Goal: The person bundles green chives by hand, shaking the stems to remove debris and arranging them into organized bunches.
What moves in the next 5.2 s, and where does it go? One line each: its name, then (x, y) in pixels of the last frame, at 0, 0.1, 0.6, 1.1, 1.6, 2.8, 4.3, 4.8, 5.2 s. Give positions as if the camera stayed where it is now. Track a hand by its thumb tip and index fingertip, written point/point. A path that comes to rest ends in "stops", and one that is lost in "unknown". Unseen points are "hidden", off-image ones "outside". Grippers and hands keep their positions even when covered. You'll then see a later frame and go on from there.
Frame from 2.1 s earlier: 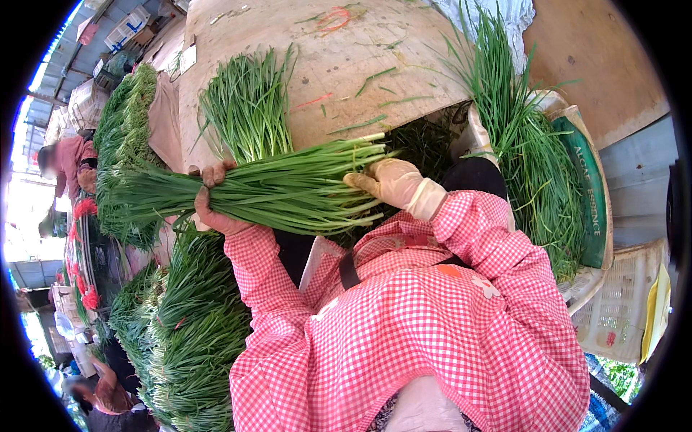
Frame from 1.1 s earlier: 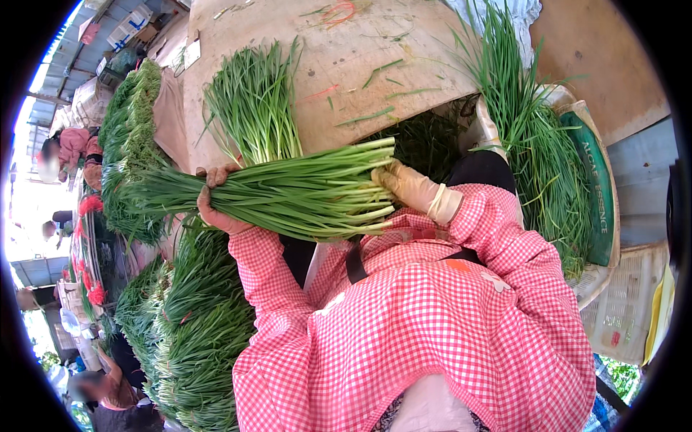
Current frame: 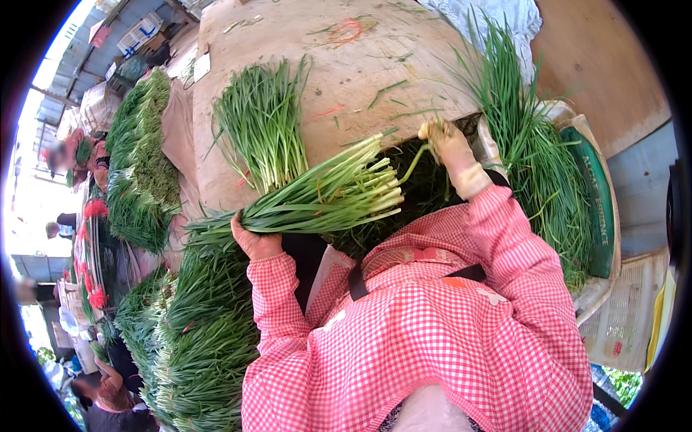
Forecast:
bunch of green chives: (308, 202) (305, 201) (306, 209) (293, 191) (310, 192) (295, 205) (276, 227) (275, 223) (296, 210)
left hand: (237, 210)/(246, 202) (236, 212)/(245, 203) (243, 210)/(252, 204) (232, 217)/(241, 204) (242, 213)/(250, 202) (237, 218)/(243, 210) (214, 226)/(217, 216) (221, 220)/(231, 214) (230, 223)/(238, 215)
right hand: (425, 126)/(422, 136) (411, 147)/(409, 153) (384, 176)/(379, 184) (452, 170)/(450, 169) (376, 199)/(375, 210) (446, 234)/(449, 239) (379, 179)/(378, 184) (419, 167)/(418, 179) (367, 184)/(377, 139)

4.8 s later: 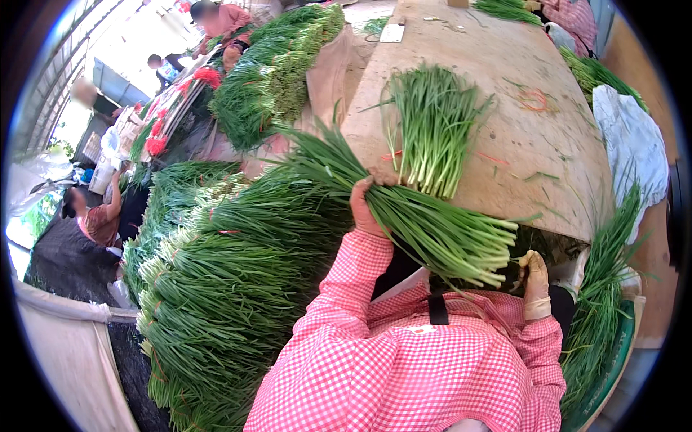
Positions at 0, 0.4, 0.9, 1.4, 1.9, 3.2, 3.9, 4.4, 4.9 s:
bunch of green chives: (411, 216) (422, 216) (425, 210) (425, 207) (427, 224) (431, 208) (435, 223) (430, 221) (423, 200)
left hand: (367, 179)/(379, 181) (362, 184)/(374, 184) (359, 192)/(373, 187) (359, 193)/(375, 186) (365, 192)/(378, 190) (363, 190)/(377, 186) (374, 193)/(390, 191) (367, 191)/(382, 189) (353, 186)/(371, 181)
right hand: (530, 253)/(522, 262) (497, 240)/(524, 212) (532, 201)/(534, 199) (489, 237)/(487, 236) (500, 230)/(498, 225) (530, 257)/(527, 250) (545, 239)/(540, 240) (560, 240)/(557, 236) (500, 273)/(497, 269)

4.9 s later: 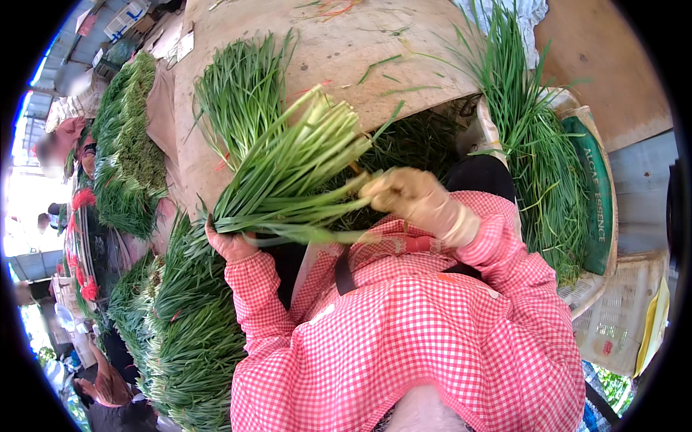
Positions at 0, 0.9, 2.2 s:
bunch of green chives: (276, 175) (297, 189) (266, 199)
left hand: (209, 214)/(218, 198) (214, 209)/(227, 195) (172, 202)/(179, 194)
right hand: (377, 199)/(373, 196) (392, 147)/(388, 131) (414, 134)/(406, 124)

